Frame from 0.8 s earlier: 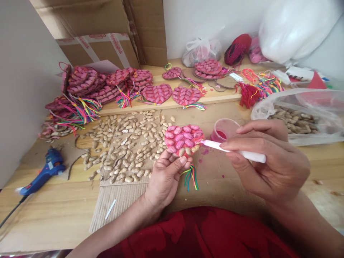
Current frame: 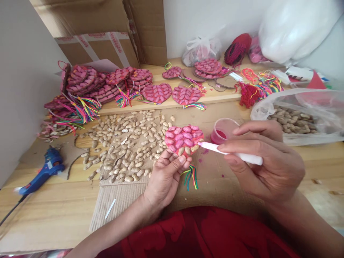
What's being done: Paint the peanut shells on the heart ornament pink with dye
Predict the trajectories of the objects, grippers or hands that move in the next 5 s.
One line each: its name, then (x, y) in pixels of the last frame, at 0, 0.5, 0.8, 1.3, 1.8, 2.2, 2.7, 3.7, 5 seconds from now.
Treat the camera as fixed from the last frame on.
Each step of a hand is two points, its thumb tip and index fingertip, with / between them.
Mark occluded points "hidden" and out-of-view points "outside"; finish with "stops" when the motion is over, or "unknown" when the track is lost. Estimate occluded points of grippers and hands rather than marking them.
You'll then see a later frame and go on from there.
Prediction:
white brush pen with pink tip: (231, 152) (227, 152) (225, 152) (235, 148) (231, 150) (228, 153) (232, 151) (250, 153) (249, 155)
right hand: (224, 154)/(225, 150) (223, 154)/(223, 148) (221, 155)/(221, 150) (229, 149)/(228, 145) (227, 153)/(223, 147) (223, 158)/(219, 150) (231, 154)/(226, 148) (248, 157)/(244, 150) (245, 159)/(242, 153)

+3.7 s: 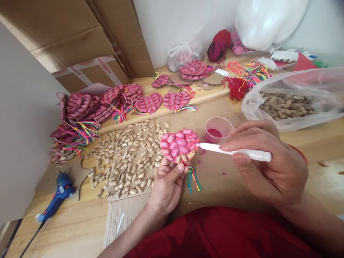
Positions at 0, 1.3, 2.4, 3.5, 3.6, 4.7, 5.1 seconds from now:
white brush pen with pink tip: (234, 150) (234, 153) (227, 159) (225, 152) (224, 151) stops
right hand: (233, 154)/(227, 149) (232, 157)/(226, 152) (225, 163)/(219, 157) (224, 156)/(218, 151) (225, 155)/(218, 150) (219, 156)/(216, 149) (219, 156)/(217, 149)

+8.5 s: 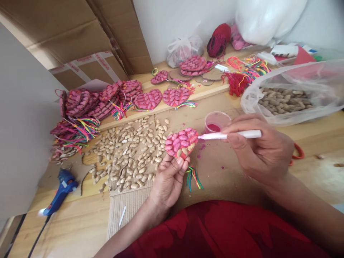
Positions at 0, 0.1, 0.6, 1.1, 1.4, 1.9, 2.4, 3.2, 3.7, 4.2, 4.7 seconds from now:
white brush pen with pink tip: (230, 135) (234, 133) (237, 131) (237, 130) (236, 130) (238, 130) (233, 134) (227, 123) (225, 124) (223, 126) (229, 127)
right hand: (229, 137)/(225, 133) (231, 135)/(227, 132) (241, 127)/(234, 128) (243, 125)/(236, 126) (243, 124)/(236, 126) (241, 127)/(236, 128) (234, 134)/(229, 133) (225, 121)/(227, 121) (221, 123)/(224, 120) (220, 124)/(224, 123) (227, 125)/(230, 124)

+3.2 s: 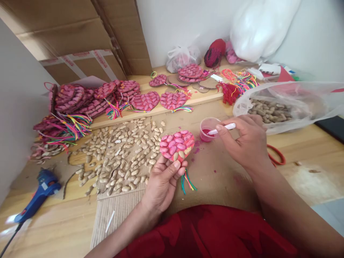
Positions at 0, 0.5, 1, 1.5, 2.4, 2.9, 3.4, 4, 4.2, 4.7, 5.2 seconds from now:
white brush pen with pink tip: (221, 129) (219, 130) (217, 131) (222, 132) (214, 152) (213, 156) (216, 150) (215, 153) (215, 151) (214, 153) (214, 156)
right hand: (219, 127)/(221, 127) (215, 128)/(218, 126) (215, 129)/(218, 129) (221, 130)/(224, 129) (212, 156)/(209, 151) (210, 157)/(208, 152) (214, 152)/(211, 150) (214, 153)/(211, 151) (213, 152)/(210, 150) (212, 156)/(209, 152) (210, 159)/(208, 155)

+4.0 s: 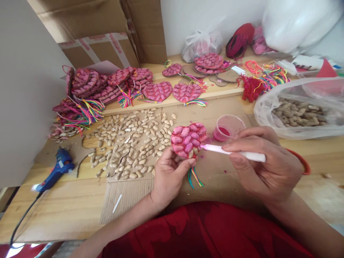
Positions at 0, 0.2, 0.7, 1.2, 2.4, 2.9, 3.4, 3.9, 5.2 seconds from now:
white brush pen with pink tip: (233, 152) (234, 151) (231, 152) (231, 155) (225, 156) (227, 157) (230, 154) (227, 153) (227, 156)
right hand: (231, 153)/(229, 149) (230, 151)/(228, 149) (228, 156)/(226, 151) (226, 158)/(224, 153) stops

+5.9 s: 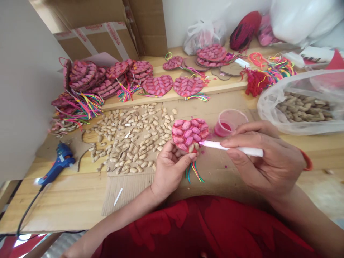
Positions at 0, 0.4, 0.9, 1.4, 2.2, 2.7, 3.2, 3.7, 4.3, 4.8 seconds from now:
white brush pen with pink tip: (231, 148) (234, 149) (232, 147) (238, 142) (237, 143) (241, 143) (242, 142) (239, 141) (235, 145) (236, 142)
left hand: (197, 154)/(189, 141) (196, 153)/(187, 141) (196, 153)/(188, 141) (194, 153)/(187, 140) (194, 152)/(187, 139) (193, 151)/(185, 139) (191, 150)/(185, 140) stops
right hand: (228, 150)/(227, 145) (230, 150)/(228, 146) (229, 149)/(227, 144) (235, 143)/(233, 139) (234, 145)/(231, 140) (237, 144)/(235, 139) (237, 145)/(235, 138) (236, 144)/(235, 136) (234, 147)/(231, 141) (238, 141)/(235, 138)

